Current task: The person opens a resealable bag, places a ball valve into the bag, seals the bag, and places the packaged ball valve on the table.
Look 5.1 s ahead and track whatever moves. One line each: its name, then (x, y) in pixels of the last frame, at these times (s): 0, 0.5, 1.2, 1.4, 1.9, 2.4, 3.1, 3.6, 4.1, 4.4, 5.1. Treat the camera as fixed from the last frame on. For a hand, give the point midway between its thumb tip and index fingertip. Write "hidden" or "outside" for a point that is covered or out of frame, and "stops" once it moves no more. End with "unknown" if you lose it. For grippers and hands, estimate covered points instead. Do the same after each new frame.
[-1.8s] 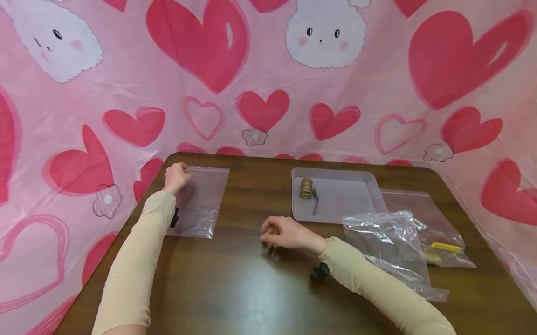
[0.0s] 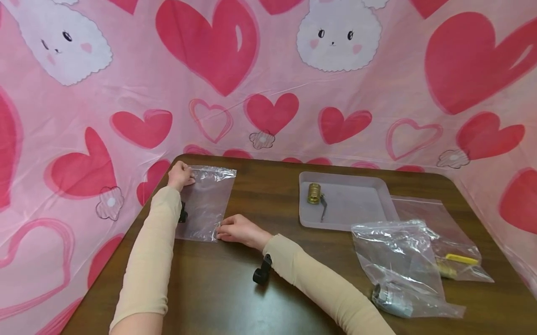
clear resealable bag: (202, 204) (202, 199) (229, 203) (239, 206) (267, 222) (288, 238) (305, 260) (312, 261) (312, 265) (311, 266) (311, 273)
left hand: (186, 170) (187, 165) (207, 161) (213, 164) (235, 175) (256, 189) (271, 209) (272, 215) (279, 223) (284, 227) (293, 236)
right hand: (214, 232) (217, 229) (245, 235) (258, 241) (290, 260) (307, 253) (323, 269) (332, 250) (339, 238) stops

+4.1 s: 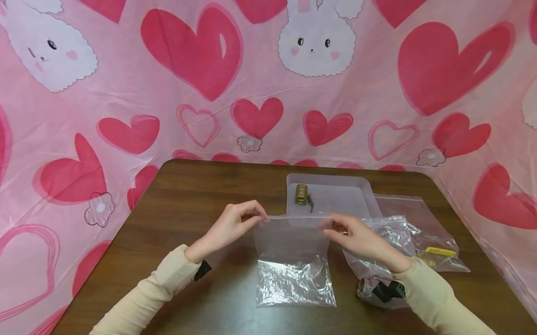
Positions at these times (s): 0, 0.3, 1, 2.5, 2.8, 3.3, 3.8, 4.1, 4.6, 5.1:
clear resealable bag: (294, 259) (293, 260) (292, 267) (291, 272) (291, 272) (290, 273) (289, 273) stops
left hand: (265, 222) (269, 226) (279, 234) (288, 246) (291, 248) (294, 249) stops
right hand: (323, 235) (325, 237) (320, 238) (318, 255) (313, 254) (313, 257) (312, 255) (307, 256) stops

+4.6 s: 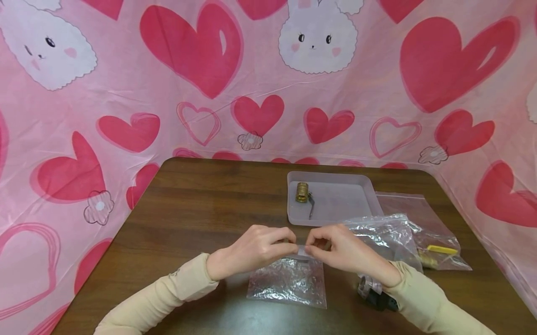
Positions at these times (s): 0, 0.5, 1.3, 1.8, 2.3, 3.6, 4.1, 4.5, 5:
left hand: (297, 253) (294, 251) (293, 250) (293, 252) (293, 257) (290, 251) (288, 249) (285, 251) (278, 249)

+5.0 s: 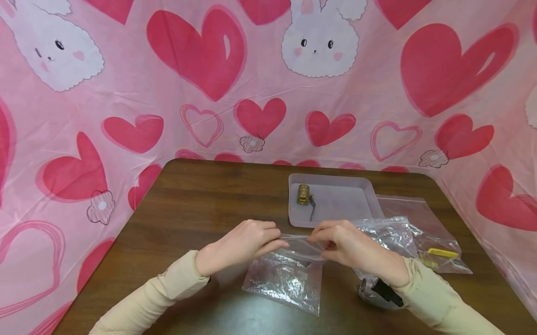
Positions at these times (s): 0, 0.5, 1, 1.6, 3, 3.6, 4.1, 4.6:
right hand: (313, 253) (312, 253) (312, 254) (314, 248) (318, 193) (314, 195) (312, 201) (315, 200)

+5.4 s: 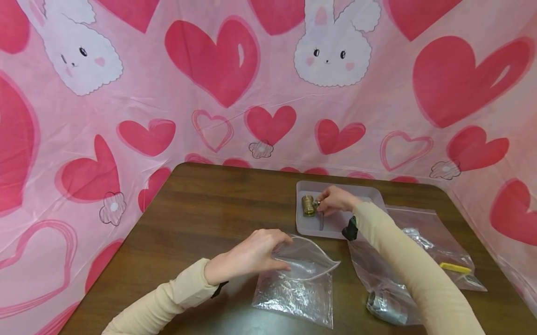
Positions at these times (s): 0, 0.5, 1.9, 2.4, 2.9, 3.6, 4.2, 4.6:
brass ball valve with dark handle: (311, 207) (316, 203) (302, 233) (300, 247) (296, 256) (295, 266) stops
right hand: (318, 207) (323, 203) (314, 235) (312, 247) (303, 260) (295, 266) (316, 263) (332, 259)

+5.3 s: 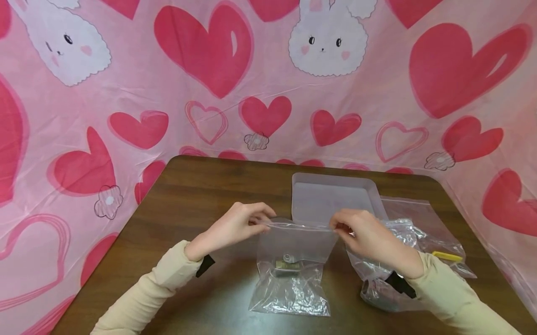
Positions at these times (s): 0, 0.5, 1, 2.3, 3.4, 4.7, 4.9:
clear resealable bag: (293, 265) (295, 251) (298, 244) (306, 238) (306, 241) (300, 244) (300, 245)
left hand: (273, 226) (271, 218) (269, 208) (281, 208) (294, 215) (307, 222) (309, 222)
right hand: (334, 234) (342, 226) (347, 222) (353, 223) (345, 228) (325, 227) (321, 228)

